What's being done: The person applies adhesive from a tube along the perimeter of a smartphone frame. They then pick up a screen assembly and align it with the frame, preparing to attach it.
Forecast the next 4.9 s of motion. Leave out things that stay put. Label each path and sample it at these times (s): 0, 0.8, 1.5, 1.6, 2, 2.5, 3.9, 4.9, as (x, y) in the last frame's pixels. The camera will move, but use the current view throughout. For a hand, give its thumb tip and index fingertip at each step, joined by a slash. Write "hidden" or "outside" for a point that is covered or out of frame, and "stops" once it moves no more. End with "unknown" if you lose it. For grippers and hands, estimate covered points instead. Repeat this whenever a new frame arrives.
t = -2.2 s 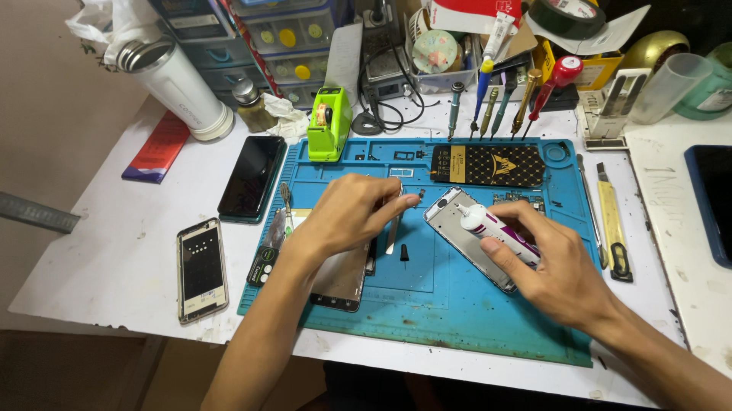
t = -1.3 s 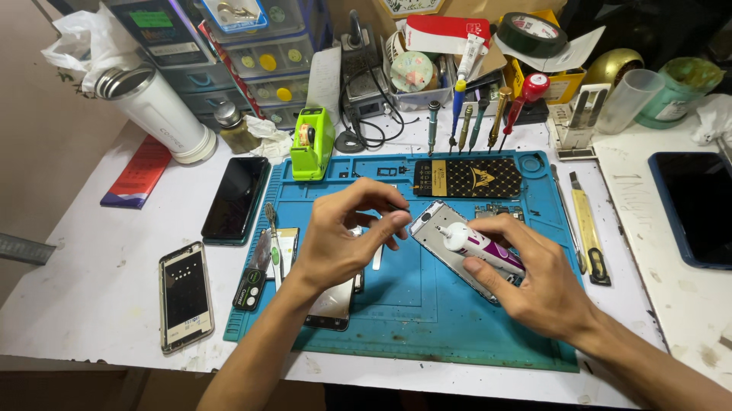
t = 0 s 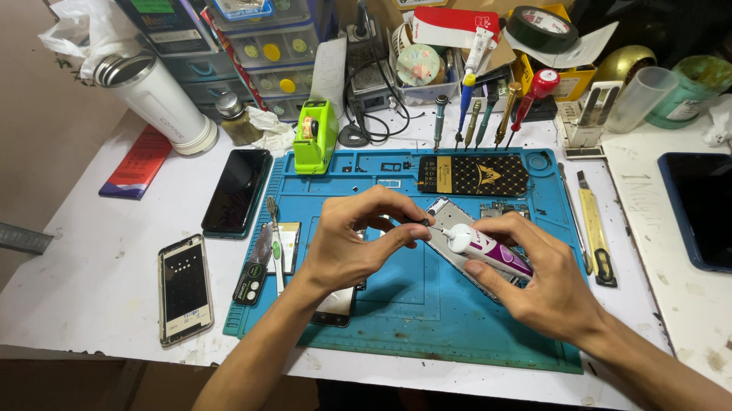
left hand: (428, 232)/(422, 217) (428, 230)/(421, 218) (428, 231)/(421, 218) (428, 231)/(421, 218) (429, 234)/(423, 219) (428, 232)/(421, 218) (431, 235)/(426, 222) (437, 236)/(416, 247)

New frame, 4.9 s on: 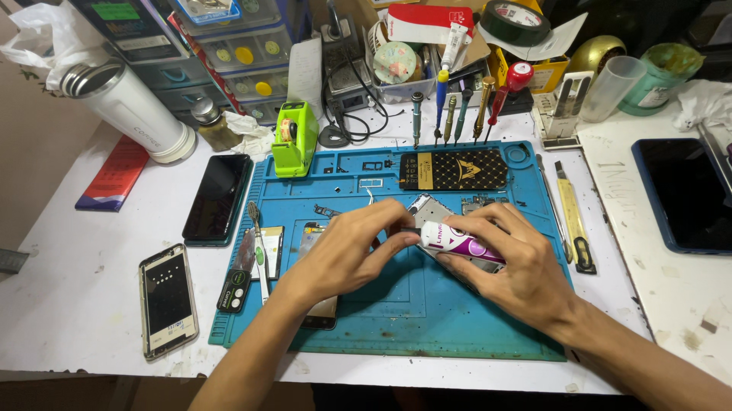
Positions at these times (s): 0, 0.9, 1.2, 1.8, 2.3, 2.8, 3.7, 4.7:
white and purple adhesive tube: (460, 243) (466, 260) (514, 191) (591, 195) stops
white and silver smartphone frame: (440, 219) (440, 219) (440, 219) (440, 219) (440, 219) (440, 219) (440, 219) (454, 243)
phone screen assembly with white bezel: (320, 299) (320, 299) (320, 299) (320, 299) (320, 299) (320, 299) (320, 299) (320, 267)
small black tube cap: hidden hidden (485, 156) (576, 156) stops
left hand: (415, 233)/(396, 244) (425, 243)/(423, 258) (413, 218)/(417, 226) (398, 206)/(381, 221) (301, 154)/(312, 171) (217, 145)/(236, 179) (283, 268)/(268, 273) (344, 285)/(284, 267)
right hand: (442, 261)/(444, 221) (460, 254)/(441, 262) (524, 184)/(491, 198) (568, 181)/(606, 183) (463, 293)/(489, 224) (465, 303)/(503, 237) (485, 238)/(536, 257) (476, 295)/(512, 245)

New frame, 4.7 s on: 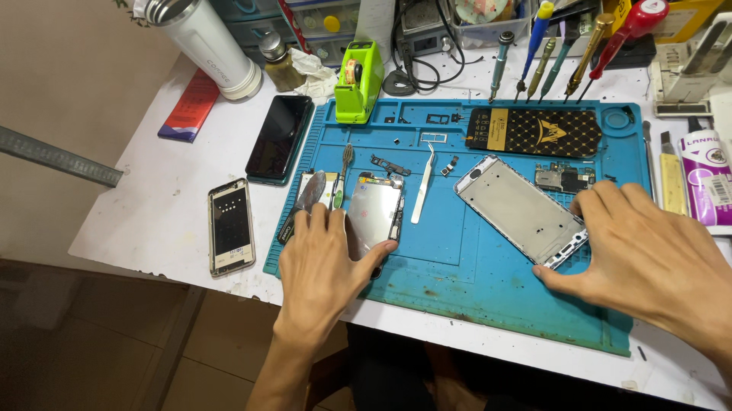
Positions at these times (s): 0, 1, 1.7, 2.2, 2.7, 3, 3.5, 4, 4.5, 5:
white and silver smartphone frame: (522, 213) (524, 202) (534, 179) (542, 202) (554, 219) (558, 215) (577, 214) (570, 217) (574, 209) (576, 204)
phone screen assembly with white bezel: (373, 219) (377, 214) (376, 219) (376, 215) (459, 130) (496, 170) (505, 198) (491, 193) (492, 195) (509, 197)
left hand: (393, 241)/(336, 215) (391, 229)/(347, 211) (393, 230)/(343, 204) (391, 219)/(347, 209) (453, 139)/(460, 115) (499, 211)/(499, 125) (528, 254)/(512, 168) (527, 242)/(506, 168) (534, 245)/(513, 168) (539, 247)/(523, 173)
right hand: (535, 272)/(588, 224) (524, 238)/(549, 160) (532, 213)/(578, 125) (571, 208)/(544, 152) (612, 190)/(542, 165) (610, 221)/(547, 162) (577, 272)/(560, 174) (587, 268)/(559, 181) (586, 263)/(564, 175) (571, 267)/(561, 170)

